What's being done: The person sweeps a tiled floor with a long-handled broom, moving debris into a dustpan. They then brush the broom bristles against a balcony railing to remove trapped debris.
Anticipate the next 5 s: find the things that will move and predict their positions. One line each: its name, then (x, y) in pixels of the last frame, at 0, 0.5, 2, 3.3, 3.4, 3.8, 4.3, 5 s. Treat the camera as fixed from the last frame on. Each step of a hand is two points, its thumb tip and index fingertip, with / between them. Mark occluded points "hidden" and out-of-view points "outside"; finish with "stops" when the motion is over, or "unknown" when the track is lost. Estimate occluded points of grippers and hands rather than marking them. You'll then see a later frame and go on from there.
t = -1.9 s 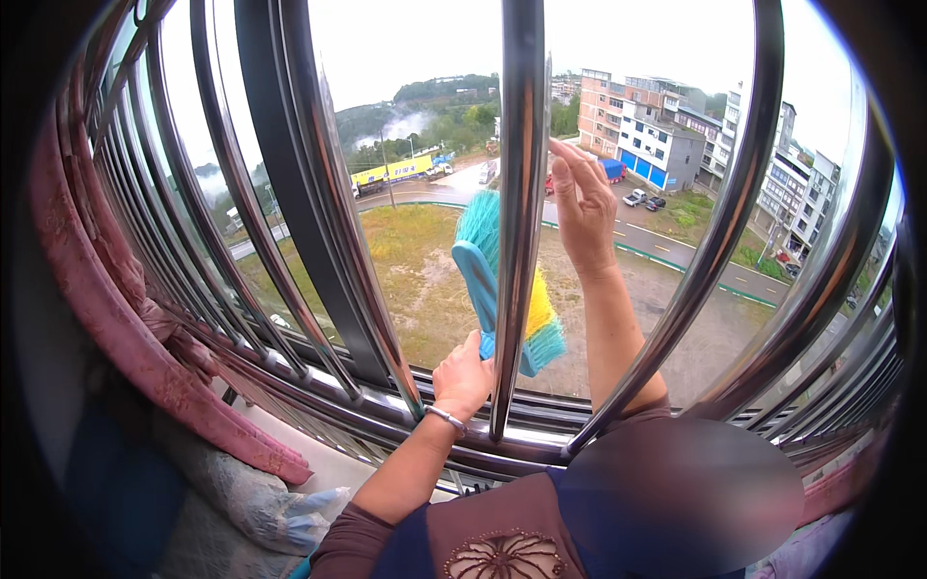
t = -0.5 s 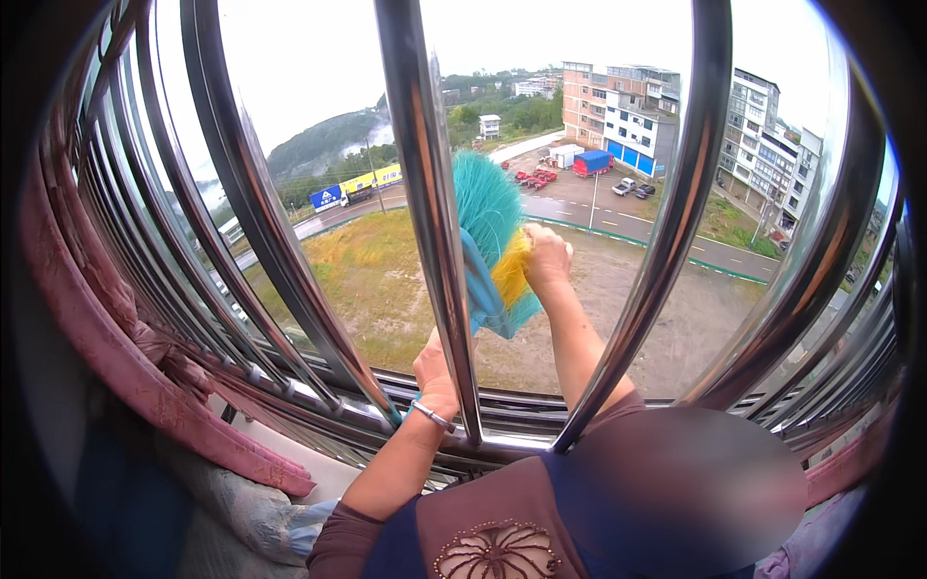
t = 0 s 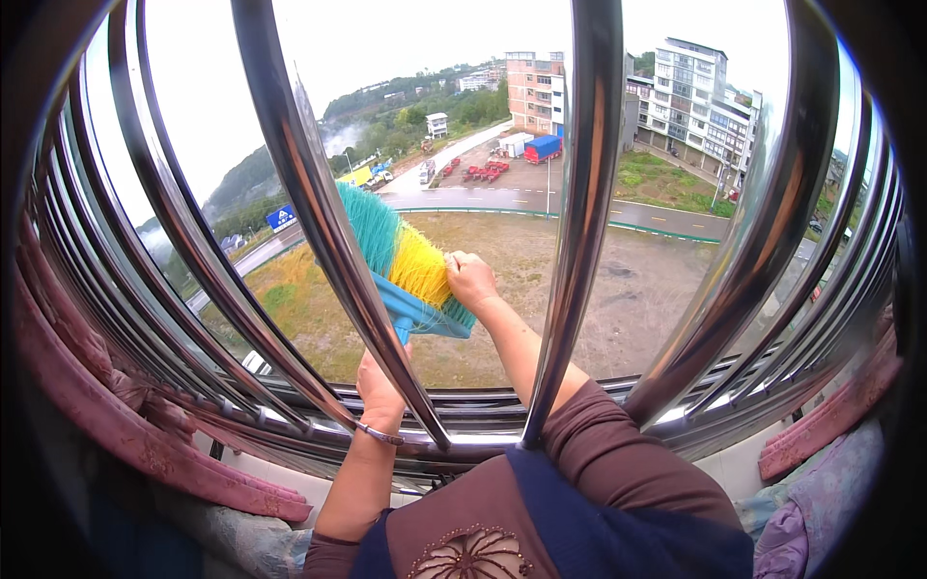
left hand: (408, 345)/(390, 336) (421, 341)/(408, 330) (403, 327)/(394, 334) (405, 337)/(378, 327) (404, 341)/(376, 325) (399, 338)/(366, 324) (395, 337)/(358, 323) (392, 335)/(356, 323)
right hand: (445, 262)/(447, 263) (442, 199)/(430, 185) (489, 249)/(477, 255) (511, 206)/(527, 208) (505, 209)/(521, 208) (465, 310)/(464, 287) (493, 274)/(499, 273) (519, 260)/(505, 297)

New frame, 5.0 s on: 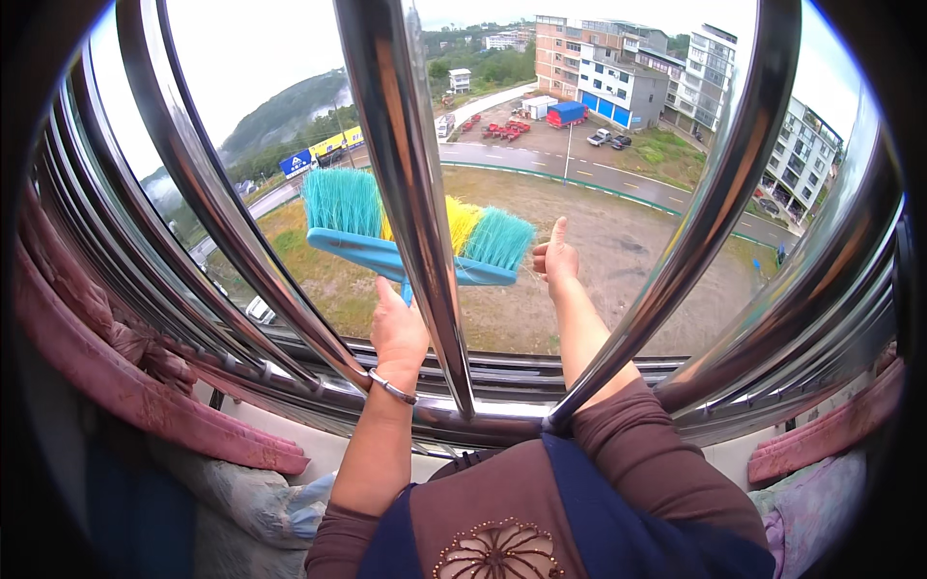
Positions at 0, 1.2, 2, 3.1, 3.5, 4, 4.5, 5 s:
blue broom with teal and yellow bristles: (416, 236) (408, 232) (433, 245) (441, 240) (445, 239) (446, 241) (443, 237) (446, 233)
left hand: (418, 288)/(378, 272) (416, 291)/(372, 269) (452, 300)/(411, 286) (454, 310)/(430, 300) (459, 315)/(433, 298) (448, 319)/(409, 279) stops
right hand: (555, 220)/(536, 257) (553, 254)/(559, 241) (499, 244)/(501, 233) (472, 201)/(473, 179) (481, 204)/(491, 193) (488, 215)/(487, 191) (498, 208)/(500, 206) (503, 210)/(504, 207)

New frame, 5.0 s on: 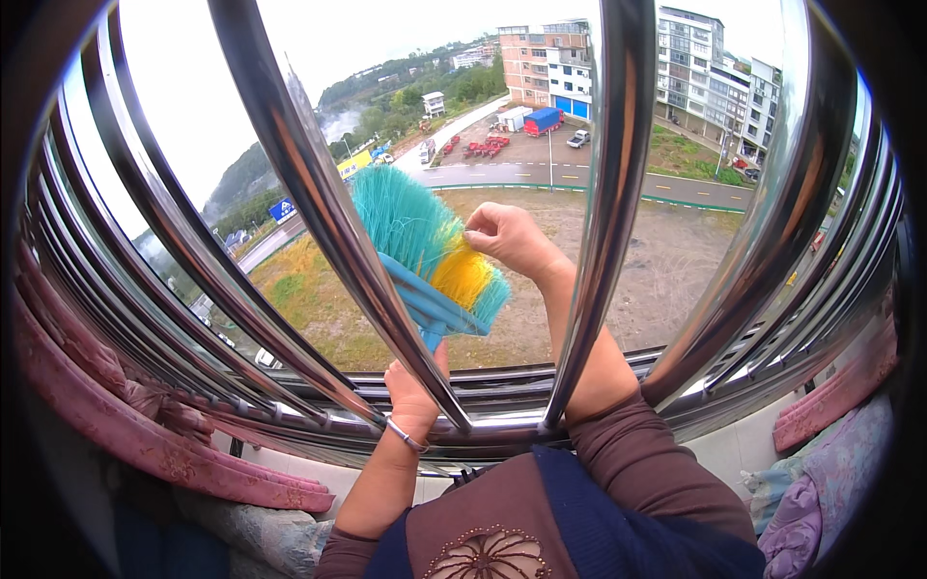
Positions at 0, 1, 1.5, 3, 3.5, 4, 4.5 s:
blue broom with teal and yellow bristles: (423, 263) (416, 271) (424, 268) (413, 272) (404, 253) (404, 277) (418, 280)
left hand: (442, 347)/(397, 314) (438, 347)/(389, 316) (440, 339)/(415, 333) (434, 350)/(387, 319) (414, 355)/(373, 310) (404, 347)/(394, 303) (421, 364)/(432, 312)
right hand: (469, 234)/(471, 231) (528, 238)/(542, 232) (447, 226)/(444, 229) (495, 212)/(497, 211) (492, 176)/(475, 187) (486, 200)/(489, 199) (575, 202)/(570, 206)

